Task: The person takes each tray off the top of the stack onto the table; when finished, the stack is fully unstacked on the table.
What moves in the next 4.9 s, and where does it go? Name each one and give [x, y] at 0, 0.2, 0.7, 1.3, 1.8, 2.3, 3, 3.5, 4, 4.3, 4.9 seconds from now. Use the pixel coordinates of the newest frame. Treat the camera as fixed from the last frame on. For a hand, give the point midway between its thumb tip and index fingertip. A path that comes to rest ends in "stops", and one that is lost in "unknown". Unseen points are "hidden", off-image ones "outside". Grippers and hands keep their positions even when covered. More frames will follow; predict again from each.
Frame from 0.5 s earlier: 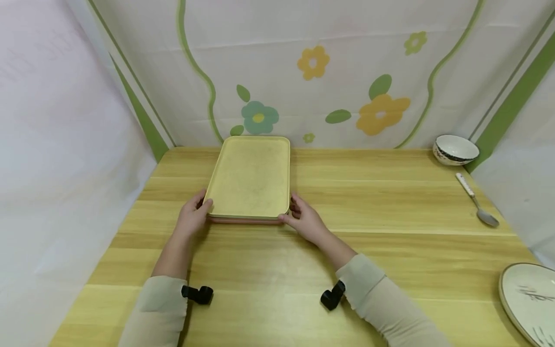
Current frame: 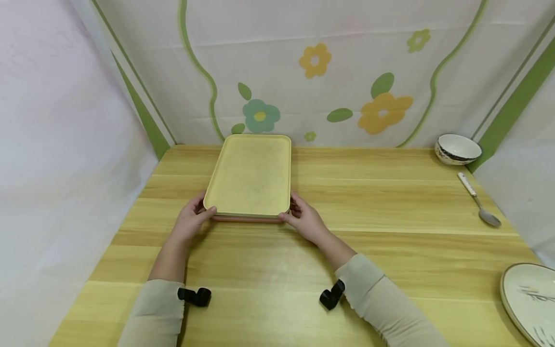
yellow tray: [251, 173] [251, 172] [250, 170] [249, 172] [227, 163] [183, 161] [163, 174] [172, 176] [176, 177] stops
left hand: [210, 198] [210, 196] [208, 192] [205, 195] [179, 191] [130, 191] [99, 190] [110, 200] [122, 210] stops

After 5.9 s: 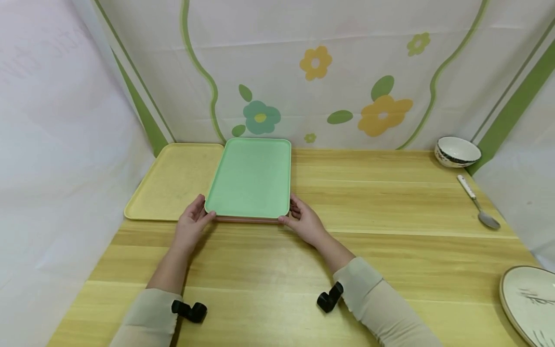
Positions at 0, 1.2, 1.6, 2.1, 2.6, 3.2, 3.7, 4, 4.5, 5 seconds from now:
mint green tray: [251, 176] [251, 173] [255, 172] [267, 158] [312, 148] [346, 167] [341, 183] [339, 185] [331, 185] [329, 186]
right hand: [283, 205] [283, 193] [288, 193] [311, 182] [362, 177] [399, 194] [390, 206] [384, 207] [376, 209] [371, 212]

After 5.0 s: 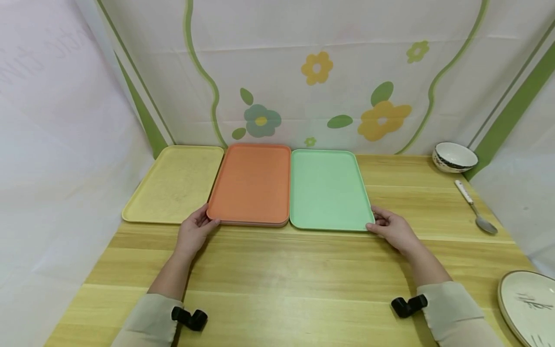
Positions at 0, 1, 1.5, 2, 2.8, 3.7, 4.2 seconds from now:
orange tray: [252, 182] [252, 182] [252, 182] [253, 182] [252, 180] [257, 174] [283, 161]
right hand: [370, 215] [320, 198] [290, 204] [286, 204] [286, 199] [294, 193] [326, 183]

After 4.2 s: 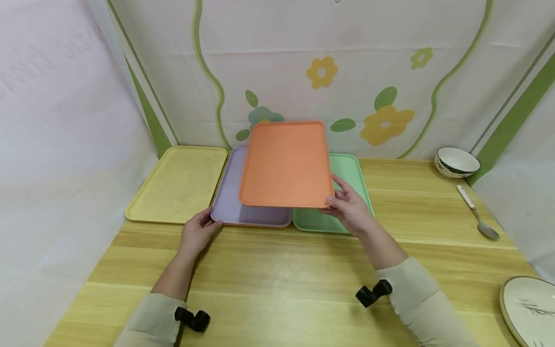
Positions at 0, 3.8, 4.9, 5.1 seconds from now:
orange tray: [287, 163] [407, 194] stops
right hand: [330, 185] [452, 198] [330, 188] [311, 192]

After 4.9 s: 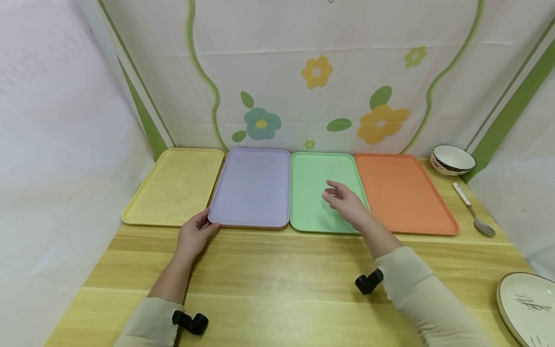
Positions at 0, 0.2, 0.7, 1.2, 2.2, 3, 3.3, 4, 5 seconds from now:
lavender tray: [252, 187] [252, 187] [252, 187] [252, 186] [251, 182] [276, 168] [287, 170] [307, 187] [331, 233]
right hand: [326, 188] [307, 192] [289, 203] [287, 205] [286, 189] [319, 173] [335, 173] [361, 172] [376, 197]

